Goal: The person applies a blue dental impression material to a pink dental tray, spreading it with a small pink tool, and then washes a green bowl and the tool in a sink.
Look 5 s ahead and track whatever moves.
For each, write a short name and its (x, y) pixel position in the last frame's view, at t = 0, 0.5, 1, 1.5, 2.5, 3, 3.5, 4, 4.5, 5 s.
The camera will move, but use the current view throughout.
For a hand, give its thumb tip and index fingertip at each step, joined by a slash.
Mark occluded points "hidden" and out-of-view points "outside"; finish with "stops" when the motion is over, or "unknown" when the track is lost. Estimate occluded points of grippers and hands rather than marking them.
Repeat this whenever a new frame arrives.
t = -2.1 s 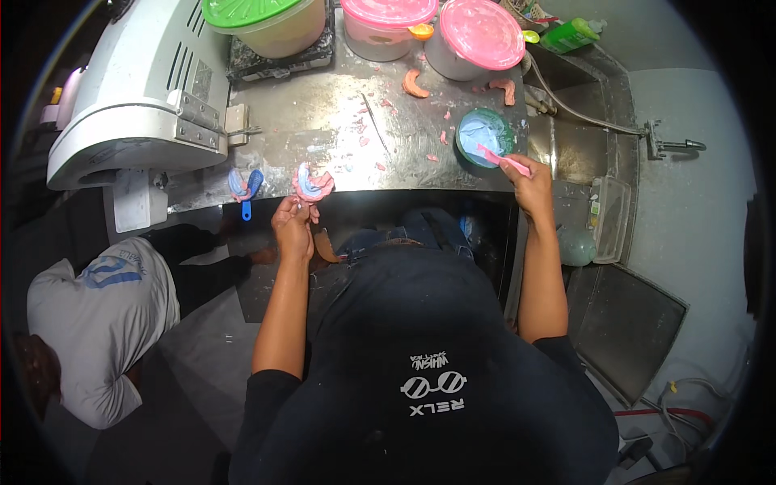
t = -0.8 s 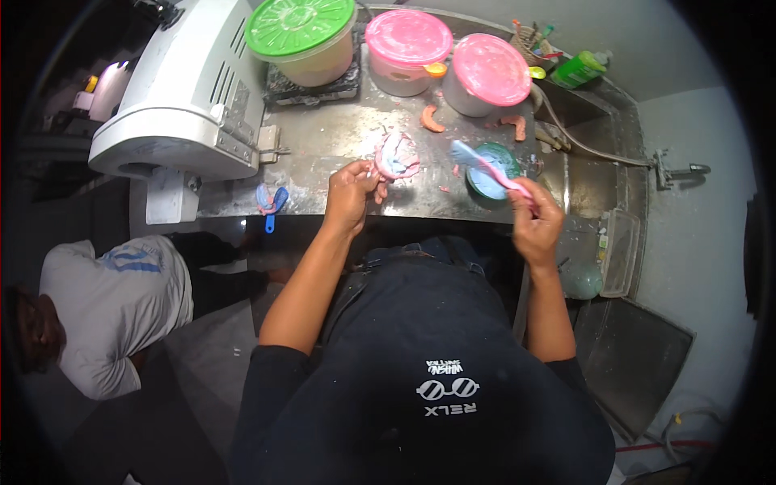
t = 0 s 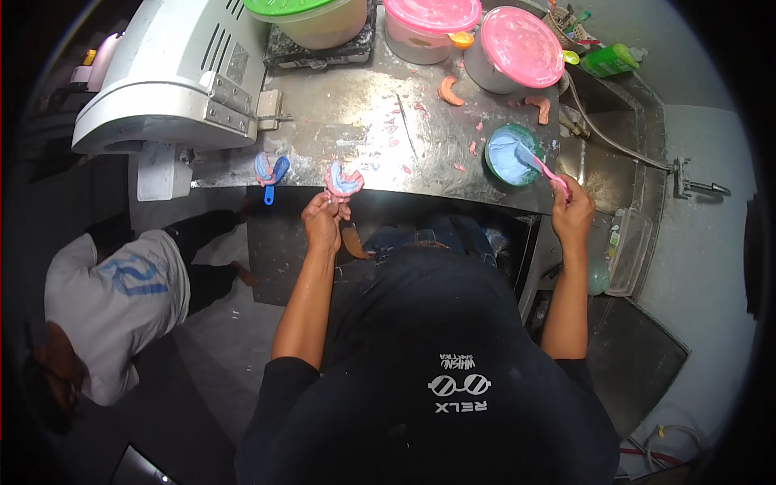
pink dental impression tray with blue handle: (343, 182) (341, 180) (413, 141) (426, 127) (404, 135) (439, 130) (421, 125) (413, 124) (426, 135) (380, 153)
pink mixing spatula: (542, 169) (523, 174) (488, 159) (488, 156) (527, 170) (492, 156) (481, 154) (482, 155) (463, 160) (530, 160)
left hand: (336, 191)/(336, 190) (333, 192)/(335, 188) (386, 149)/(391, 151) (399, 132)/(403, 135) (380, 143)/(386, 144) (416, 132)/(420, 136) (396, 129)/(400, 133) (390, 133)/(397, 133) (402, 140)/(408, 139) (362, 164)/(365, 160)
right hand: (556, 178)/(560, 173) (534, 177)/(532, 175) (517, 180)/(520, 168) (516, 179)/(523, 170) (538, 173)/(533, 169) (524, 181)/(530, 171) (517, 177)/(522, 167) (512, 179)/(516, 168) (500, 180)/(504, 166) (543, 173)/(545, 169)

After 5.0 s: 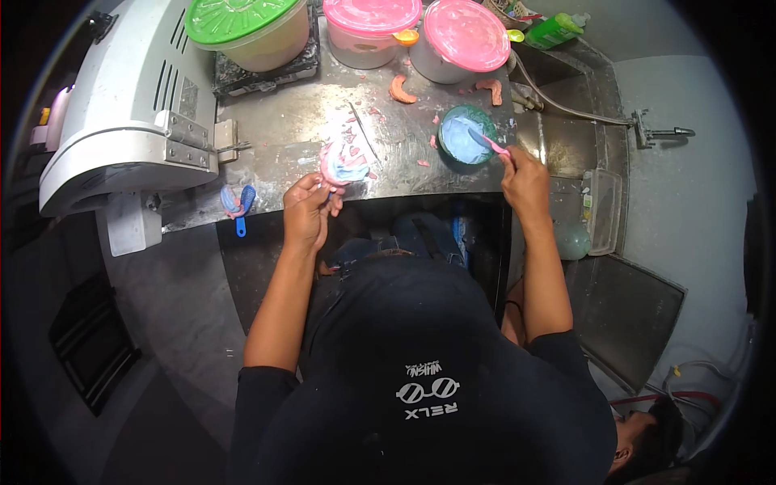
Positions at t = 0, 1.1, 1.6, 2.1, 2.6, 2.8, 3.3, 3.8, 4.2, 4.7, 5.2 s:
pink dental impression tray with blue handle: (343, 166) (377, 138) (350, 162) (323, 203) (315, 200) (330, 187) (386, 135) (382, 133) (377, 144) (333, 204) (326, 198)
pink mixing spatula: (491, 143) (401, 159) (440, 135) (513, 137) (480, 155) (486, 155) (410, 157) (403, 145) (446, 141) (506, 139) (480, 142)
left hand: (328, 180)/(330, 175) (362, 155)/(365, 152) (337, 183)/(338, 178) (315, 220)/(314, 218) (309, 212)/(309, 211) (320, 200)/(321, 197) (377, 154)/(375, 151) (379, 151)/(376, 148) (368, 163)/(369, 158) (328, 216)/(329, 214) (320, 212)/(322, 210)
right hand: (506, 153)/(507, 149) (432, 180)/(435, 169) (460, 146)/(460, 139) (521, 144)/(526, 141) (488, 156)/(491, 150) (492, 155)/(490, 152) (434, 179)/(439, 166) (422, 171)/(425, 166) (462, 156)/(463, 151) (516, 145)/(521, 144) (495, 149)/(499, 145)

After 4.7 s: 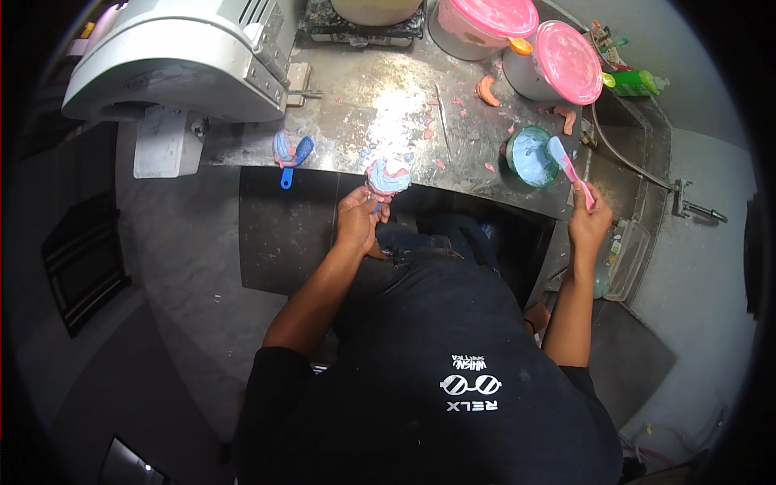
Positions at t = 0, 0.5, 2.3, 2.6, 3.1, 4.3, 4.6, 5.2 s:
pink dental impression tray with blue handle: (387, 179) (381, 171) (462, 123) (467, 122) (465, 126) (472, 123) (475, 123) (465, 107)
pink mixing spatula: (570, 171) (545, 165) (498, 138) (500, 127) (563, 151) (500, 146) (503, 137) (490, 153)
left hand: (378, 190)/(379, 188) (372, 183)/(374, 182) (455, 142)/(456, 135) (458, 141)/(459, 133) (451, 138)/(453, 132) (463, 140)/(463, 136) (465, 143)/(465, 135) (452, 126)/(453, 123)
right hand: (578, 180)/(582, 180) (557, 176)/(561, 173) (512, 170)/(517, 163) (510, 157)/(516, 151) (575, 165)/(577, 161) (511, 171)/(516, 164) (512, 166)/(518, 162) (506, 185)/(511, 178)

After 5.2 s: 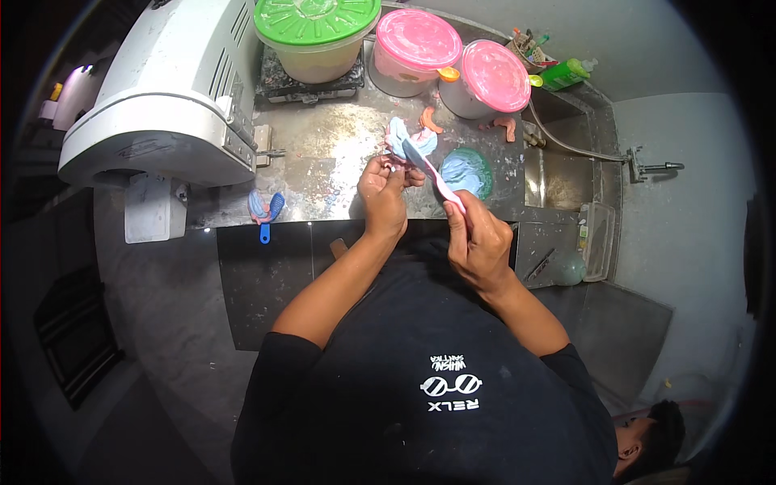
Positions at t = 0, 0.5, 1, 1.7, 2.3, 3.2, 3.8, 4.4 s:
pink dental impression tray with blue handle: (410, 141) (378, 156) (311, 214) (305, 208) stops
pink mixing spatula: (435, 176) (495, 180) (496, 182) (483, 184) (464, 177) (350, 194) (327, 186) (325, 197)
green mixing bowl: (466, 176) (466, 176) (466, 176) (466, 176) (456, 180) (329, 206) (261, 292) (268, 311)
left hand: (401, 161)/(401, 157) (370, 174)/(370, 170) (309, 227)/(308, 225) (299, 219)/(300, 218) (323, 218)/(311, 210) (313, 209)/(279, 190) (246, 330)/(233, 298) (260, 349)/(245, 321)
right hand: (455, 200)/(458, 193) (514, 191)/(509, 187) (508, 183)/(508, 186) (496, 175)/(504, 187) (469, 185)/(466, 175) (360, 192)/(373, 193) (335, 183)/(347, 180) (342, 193)/(337, 185)

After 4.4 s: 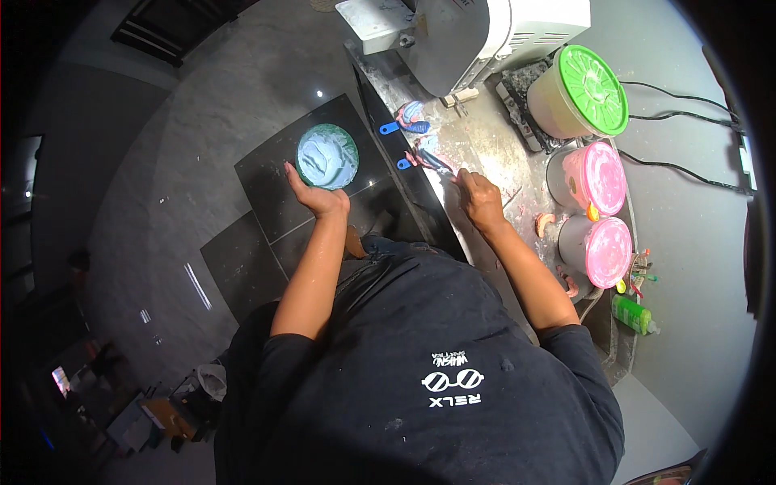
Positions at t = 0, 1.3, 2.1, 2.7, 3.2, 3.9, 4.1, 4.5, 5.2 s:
pink mixing spatula: (446, 167) (450, 159) (390, 162) (434, 171) (437, 167) (458, 153) (435, 142) (379, 166) (395, 175)
green mixing bowl: (327, 158) (350, 163) (383, 134) (352, 124) (349, 126) (346, 127) (365, 131) (364, 120) (370, 130)
left hand: (282, 166)/(299, 143) (313, 157)/(328, 142) (340, 115)/(370, 106) (315, 109)/(339, 101) unknown
right hand: (457, 180)/(461, 173) (462, 171)/(464, 159) (400, 164)/(399, 187) (438, 188)/(440, 188) (442, 183)/(443, 179) (458, 166)/(460, 169) (440, 162)/(443, 167) (397, 200)/(399, 171) (410, 181)/(395, 188)

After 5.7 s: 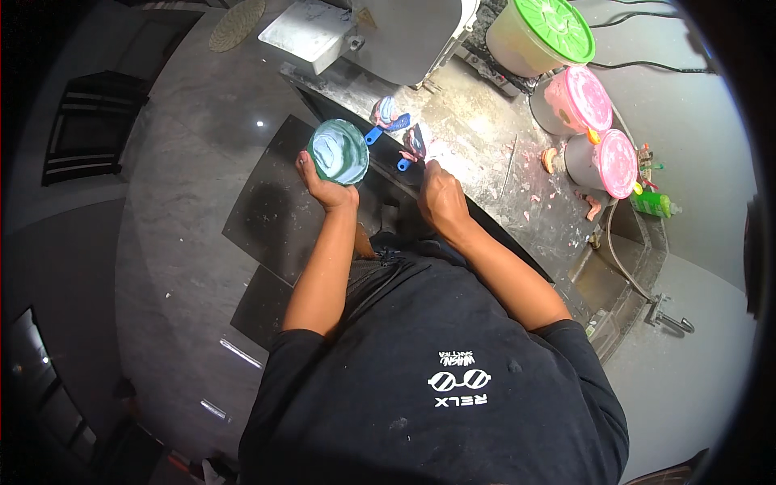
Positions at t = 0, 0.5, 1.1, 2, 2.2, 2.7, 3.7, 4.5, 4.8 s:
pink mixing spatula: (422, 150) (424, 138) (421, 161) (386, 175) (380, 179) (370, 177) (363, 171) (364, 179) hidden
green mixing bowl: (338, 153) (333, 151) (355, 153) (360, 165) (353, 169) (344, 167) (334, 163) (337, 170) hidden
curved orange-pink wax rim: (548, 159) (548, 159) (548, 159) (548, 159) (548, 159) (546, 172) (621, 164) stops
bent pink wax rim: (594, 206) (594, 206) (594, 206) (594, 206) (594, 206) (594, 206) (627, 200) (622, 170) (622, 170)
left hand: (297, 154)/(312, 136) (295, 150)/(305, 139) (308, 146)/(336, 131) (322, 151)/(353, 134) (316, 155)/(345, 138) (309, 155)/(337, 139) (300, 151)/(328, 134) (303, 156)/(333, 139) unknown
right hand: (429, 179)/(432, 169) (433, 158)/(433, 157) (434, 174)/(434, 176) (498, 133)/(510, 136) (510, 127)/(531, 122) (551, 177)/(554, 175) (625, 204)/(630, 208) (571, 158)/(583, 151) (535, 146)/(547, 149)

